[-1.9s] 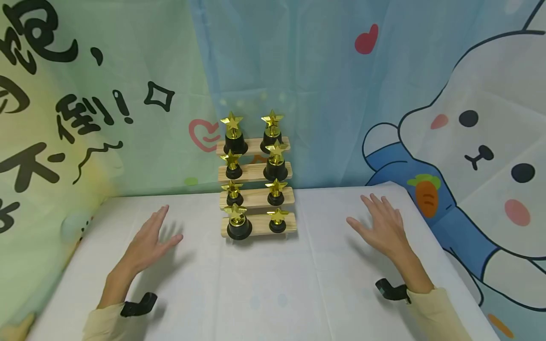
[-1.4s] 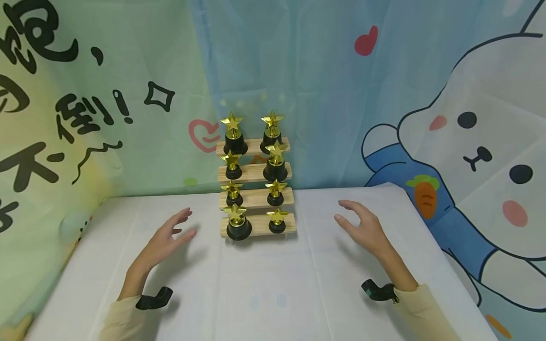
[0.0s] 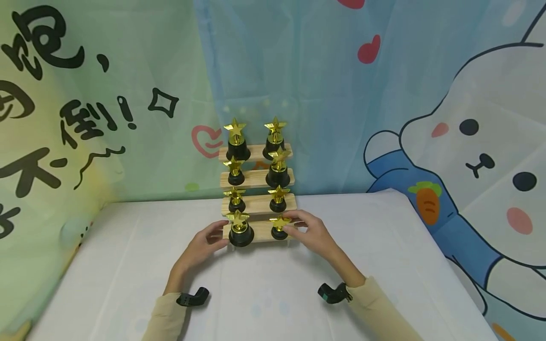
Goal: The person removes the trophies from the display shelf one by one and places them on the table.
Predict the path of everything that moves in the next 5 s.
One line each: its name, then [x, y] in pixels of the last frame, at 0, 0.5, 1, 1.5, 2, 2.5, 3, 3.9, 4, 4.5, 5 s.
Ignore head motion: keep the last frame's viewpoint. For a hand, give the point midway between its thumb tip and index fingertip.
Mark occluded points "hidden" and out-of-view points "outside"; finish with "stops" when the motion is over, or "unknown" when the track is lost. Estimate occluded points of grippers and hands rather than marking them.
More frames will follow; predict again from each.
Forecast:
small gold star trophy: [280, 227] [279, 229] [270, 232] [254, 245] [239, 263] [235, 274] [230, 279] stops
right hand: [294, 219] [293, 220] [285, 222] [268, 234] [251, 251] [245, 264] [241, 269] [238, 272] [237, 271] [253, 224] [252, 213]

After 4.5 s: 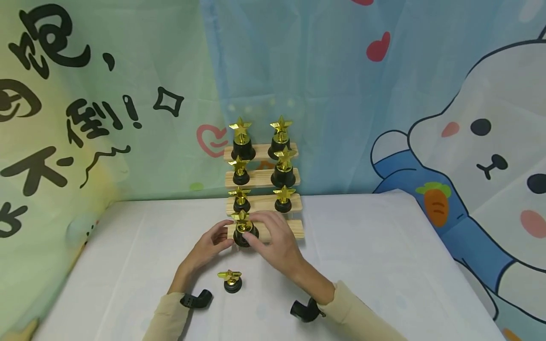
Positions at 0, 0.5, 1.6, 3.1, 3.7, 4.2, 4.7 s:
large gold star trophy: [244, 229] [244, 230] [247, 231] [260, 273] [265, 276] stops
right hand: [258, 225] [257, 213] [260, 214] [273, 254] [278, 257] stops

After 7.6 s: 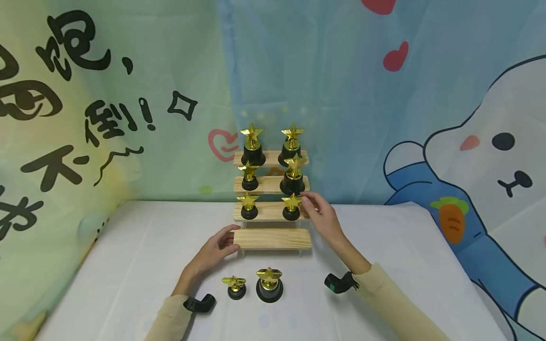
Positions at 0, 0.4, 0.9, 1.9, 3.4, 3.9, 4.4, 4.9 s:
small gold star trophy: [291, 207] [291, 207] [291, 208] [301, 238] [309, 282] [308, 289] stops
right hand: [312, 195] [309, 196] [309, 198] [320, 223] [326, 269] [325, 275] [324, 278] [332, 269]

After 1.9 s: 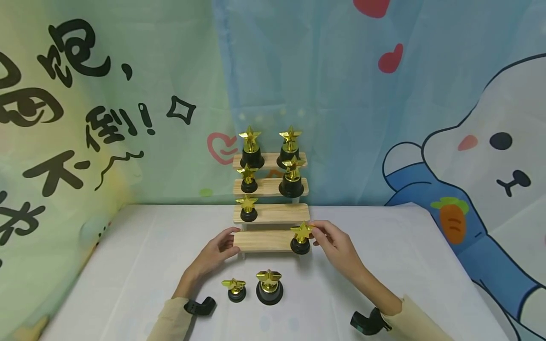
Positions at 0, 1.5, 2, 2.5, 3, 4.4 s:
small gold star trophy: [300, 240] [309, 284] [308, 290] stops
right hand: [319, 225] [326, 270] [324, 276] [324, 280] [331, 270] [272, 199]

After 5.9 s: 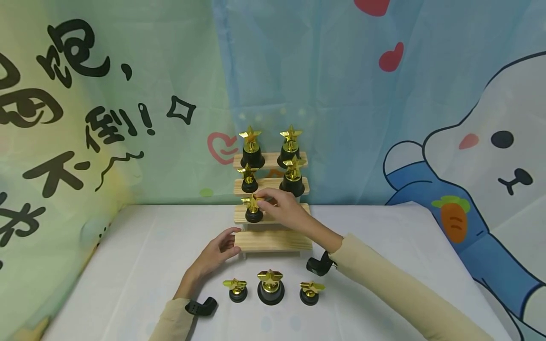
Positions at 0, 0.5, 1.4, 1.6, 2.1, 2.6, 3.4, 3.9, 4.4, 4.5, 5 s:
small gold star trophy: [253, 209] [262, 215] [280, 251] [283, 255] [293, 262] [320, 266] [348, 276] [341, 284] [340, 286] [340, 287] [339, 292]
right hand: [268, 199] [277, 204] [299, 237] [300, 243] [311, 248] [337, 251] [364, 261] [355, 269] [353, 272] [353, 273] [352, 279]

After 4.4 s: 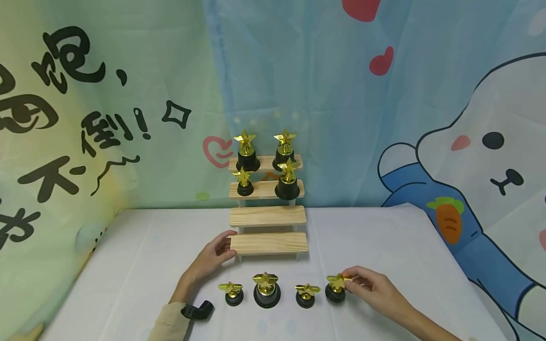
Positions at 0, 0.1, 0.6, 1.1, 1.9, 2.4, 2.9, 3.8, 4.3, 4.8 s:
large gold star trophy: [288, 181] [288, 181] [288, 181] [288, 181] [288, 181] [288, 181] [288, 181] [288, 180] [288, 183] [282, 195]
right hand: [349, 274] [349, 274] [348, 281] [348, 284] [352, 272] [343, 224] [317, 173] [303, 163] [303, 166] [297, 177]

